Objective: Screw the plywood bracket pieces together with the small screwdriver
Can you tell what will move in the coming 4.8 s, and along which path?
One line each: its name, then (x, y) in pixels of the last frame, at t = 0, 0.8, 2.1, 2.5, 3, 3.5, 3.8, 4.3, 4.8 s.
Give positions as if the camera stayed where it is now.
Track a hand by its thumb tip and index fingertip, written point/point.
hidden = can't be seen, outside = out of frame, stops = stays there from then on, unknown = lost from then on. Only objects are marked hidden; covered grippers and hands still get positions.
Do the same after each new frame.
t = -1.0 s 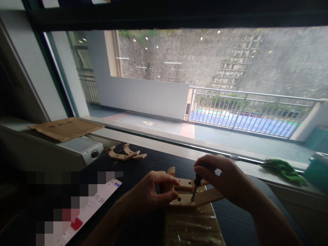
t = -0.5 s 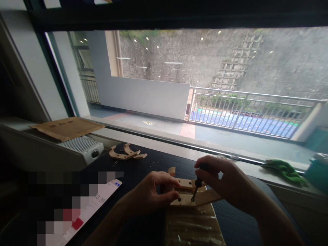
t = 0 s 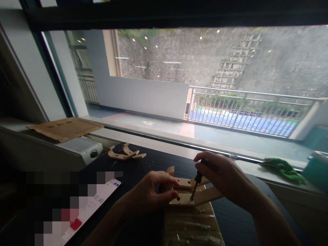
right hand: (197, 166)/(195, 167) (198, 168)/(193, 170) (195, 168)/(197, 175) (196, 165)/(193, 166) (197, 164)/(197, 168) (197, 169)/(197, 174) (198, 169)/(197, 171) (198, 167)/(198, 171) (200, 171)/(194, 170)

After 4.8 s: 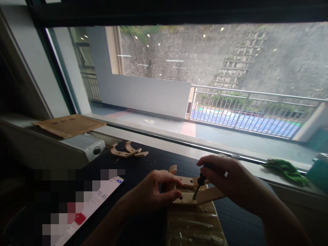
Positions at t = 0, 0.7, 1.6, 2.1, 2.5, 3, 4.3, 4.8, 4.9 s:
small black-handled screwdriver: (201, 178) (201, 178) (202, 177) (201, 178) (201, 180) (201, 178) (200, 179) (197, 179) (194, 181)
left hand: (180, 194)/(182, 188) (180, 194)/(182, 187) (180, 194)/(182, 187) (181, 192)/(183, 184) (180, 192)/(183, 185) (180, 192)/(183, 185) (180, 192)/(184, 185) (176, 197)/(177, 180) (175, 198)/(178, 181)
right hand: (203, 170)/(197, 169) (201, 167)/(199, 172) (200, 162)/(203, 169) (199, 167)/(200, 171) (200, 172)/(198, 172) (199, 164)/(203, 171) (198, 169)/(201, 174) (201, 177)/(199, 178) (197, 177)/(194, 180)

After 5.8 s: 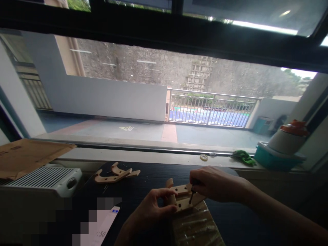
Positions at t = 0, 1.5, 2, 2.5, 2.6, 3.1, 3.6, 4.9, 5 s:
left hand: (176, 208)/(176, 195) (174, 209)/(177, 199) (175, 209)/(178, 199) (174, 209)/(178, 198) (175, 209)/(178, 198) (175, 210)/(179, 199) (174, 206)/(177, 195) (175, 215)/(179, 201) (175, 215)/(179, 202)
right hand: (196, 186)/(196, 189) (197, 181)/(196, 188) (195, 180)/(197, 185) (197, 181)/(197, 189) (196, 180)/(197, 189) (198, 183)/(194, 187) (196, 179)/(197, 187) stops

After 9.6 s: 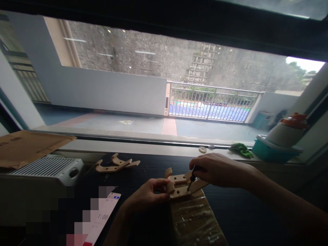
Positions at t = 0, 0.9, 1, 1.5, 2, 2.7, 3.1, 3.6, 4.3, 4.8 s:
left hand: (173, 197)/(177, 188) (173, 197)/(177, 189) (173, 197)/(176, 189) (174, 197)/(177, 188) (174, 197)/(177, 188) (174, 197)/(176, 190) (173, 197)/(176, 188) (173, 197)/(176, 189) (184, 216)/(187, 201) (191, 197)/(187, 194)

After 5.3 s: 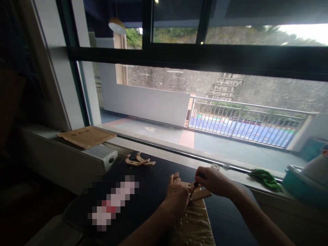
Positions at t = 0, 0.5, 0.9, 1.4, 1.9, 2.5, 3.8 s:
left hand: (191, 198)/(188, 199) (191, 199)/(189, 198) (190, 198)/(189, 200) (178, 197)/(184, 179) (177, 202)/(178, 184) (177, 199)/(174, 186) (174, 198)/(171, 185)

